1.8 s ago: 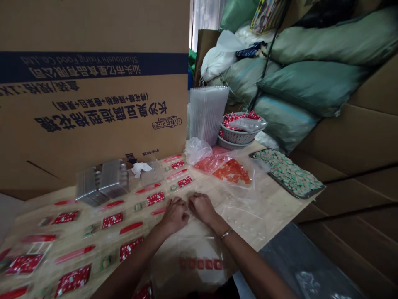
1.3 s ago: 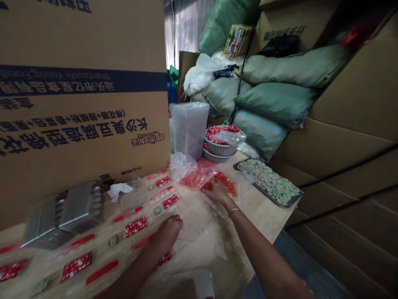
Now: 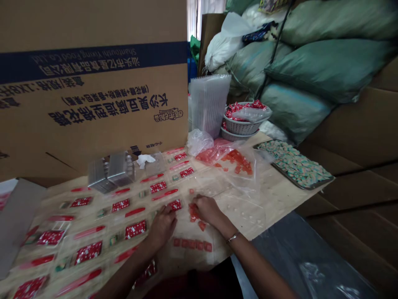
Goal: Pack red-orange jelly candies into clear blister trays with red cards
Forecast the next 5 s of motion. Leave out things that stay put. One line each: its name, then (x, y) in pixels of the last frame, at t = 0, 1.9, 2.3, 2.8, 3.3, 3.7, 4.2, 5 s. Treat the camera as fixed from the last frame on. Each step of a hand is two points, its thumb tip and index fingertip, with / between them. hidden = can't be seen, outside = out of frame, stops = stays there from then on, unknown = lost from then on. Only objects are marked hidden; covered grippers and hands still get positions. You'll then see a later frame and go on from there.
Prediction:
clear blister tray: (195, 190) (195, 190) (205, 185) (200, 188) stops
red-orange jelly candy: hidden hidden hidden hidden hidden (199, 203) (200, 208) (198, 191)
left hand: (175, 219)/(178, 222) (188, 193)/(193, 196) (202, 184)/(200, 180) (174, 182)/(175, 175) (195, 200)/(198, 197) (197, 205)/(200, 202) (203, 212)/(202, 213) (193, 193)/(197, 197)
right hand: (195, 205)/(194, 211) (200, 194)/(198, 193) (211, 195)/(207, 196) (208, 206)/(206, 210) (208, 205)/(206, 207) (206, 208)/(204, 210) (201, 209)/(205, 213) (202, 190)/(201, 194)

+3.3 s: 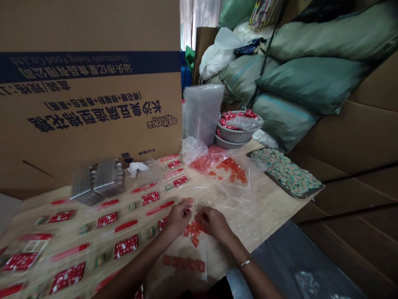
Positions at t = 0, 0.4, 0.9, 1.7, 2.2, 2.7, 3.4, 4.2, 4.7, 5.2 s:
red-orange jelly candy: hidden (194, 216) (195, 224) (193, 203) (197, 202) stops
left hand: (190, 214)/(193, 210) (191, 218)/(195, 215) (198, 230)/(197, 229) (187, 206)/(192, 210) (198, 225)/(204, 222) (192, 215)/(195, 219) (191, 220)/(194, 223) (190, 221)/(195, 222) (190, 219)/(195, 222) (202, 232)/(207, 222)
right hand: (203, 218)/(201, 221) (201, 222)/(199, 224) (195, 226)/(200, 229) (197, 202)/(196, 206) (211, 232)/(206, 231) (206, 204)/(204, 206) (207, 204)/(206, 207) (207, 203)/(205, 209) (206, 226)/(202, 227) (213, 230)/(208, 229)

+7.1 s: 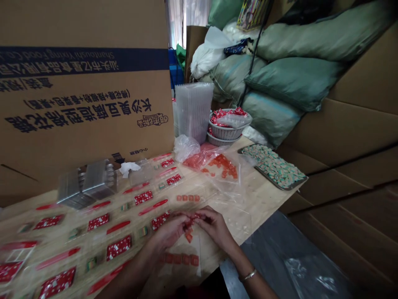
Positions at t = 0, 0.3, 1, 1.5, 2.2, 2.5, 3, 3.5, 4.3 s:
clear blister tray: (236, 218) (236, 218) (236, 218) (236, 218) (239, 223) (213, 216) (228, 216) stops
red-orange jelly candy: (193, 216) (200, 198) hidden hidden hidden hidden hidden hidden hidden
red-orange jelly candy: hidden hidden hidden hidden hidden hidden hidden (198, 229) (223, 214)
left hand: (190, 220)/(193, 217) (189, 205)/(194, 199) (187, 206)/(192, 202) (194, 222)/(191, 221) (216, 257)/(222, 235) (178, 215)/(185, 213) (179, 227)/(184, 230) (199, 231)/(197, 228) (208, 239)/(212, 233)
right hand: (196, 217)/(193, 214) (203, 197)/(203, 203) (203, 198)/(204, 201) (193, 228)/(192, 223) (216, 214)/(215, 222) (216, 216)/(213, 218) (193, 224)/(188, 226) (202, 231)/(196, 227) (225, 215)/(222, 216)

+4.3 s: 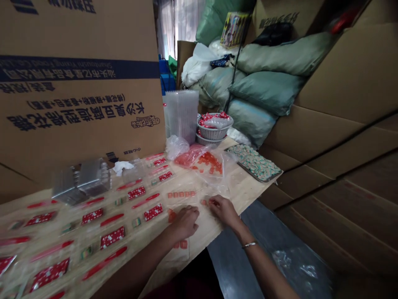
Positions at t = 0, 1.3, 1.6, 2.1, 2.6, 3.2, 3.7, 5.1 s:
red-orange jelly candy: hidden (193, 218) (194, 216) (196, 221) (214, 205) (212, 206) (212, 206) hidden
left hand: (195, 225)/(199, 220) (193, 218)/(191, 212) (197, 221)/(196, 217) (200, 223)/(193, 217) (201, 227)/(206, 224) (170, 214)/(175, 217) (175, 218)/(180, 217) (185, 217)/(192, 213)
right hand: (210, 203)/(208, 205) (194, 221)/(195, 219) (196, 219)/(195, 218) (198, 223)/(198, 223) (215, 206)/(215, 209) (184, 222)/(181, 223) (185, 219)/(184, 219) (219, 210)/(217, 210)

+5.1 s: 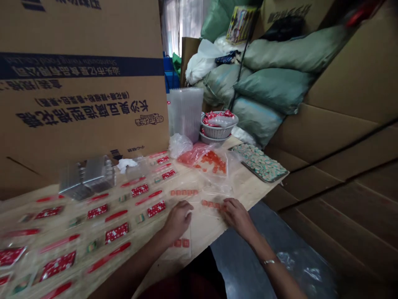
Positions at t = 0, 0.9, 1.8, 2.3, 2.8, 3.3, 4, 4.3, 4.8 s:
red-orange jelly candy: hidden hidden hidden hidden hidden (217, 217) (215, 229) (233, 215) (228, 203)
left hand: (188, 215)/(194, 211) (202, 228)/(198, 223) (204, 228)/(209, 214) (204, 229)/(209, 214) (203, 229)/(209, 215) (216, 218)/(221, 218) (218, 231)/(216, 229) (210, 222)/(216, 221) (206, 222)/(213, 218)
right hand: (222, 209)/(220, 209) (206, 235)/(200, 232) (233, 208)/(231, 207) (235, 208)/(232, 207) (233, 209)/(231, 209) (218, 216)/(219, 219) (217, 231)/(217, 233) (229, 218)/(230, 221) (232, 207)/(228, 207)

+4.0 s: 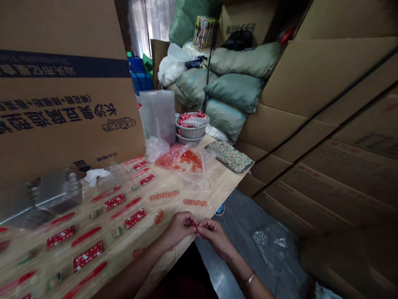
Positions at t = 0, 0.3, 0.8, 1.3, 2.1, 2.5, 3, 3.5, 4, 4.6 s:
clear blister tray: (141, 252) (141, 252) (141, 252) (141, 252) (141, 252) (141, 252) (141, 252) (141, 252) (141, 252) (175, 222)
red-orange jelly candy: (196, 228) (211, 211) (207, 200) (203, 203) (193, 215) (209, 204) (209, 206) (209, 206) (209, 206) hidden
left hand: (199, 229)/(197, 227) (192, 222)/(197, 219) (189, 223)/(195, 217) (189, 222)/(194, 216) (193, 213)/(194, 218) (189, 223)/(192, 221) (185, 231)/(191, 216) (171, 260)/(176, 232) (161, 211)/(166, 212) (169, 228)/(176, 228)
right hand: (197, 229)/(198, 231) (209, 214)/(210, 216) (211, 203)/(207, 204) (206, 204)/(204, 203) (195, 218)/(194, 220) (213, 208)/(210, 209) (211, 195)/(207, 196) (216, 190)/(213, 193) (222, 255)/(215, 258) (217, 231)/(212, 235)

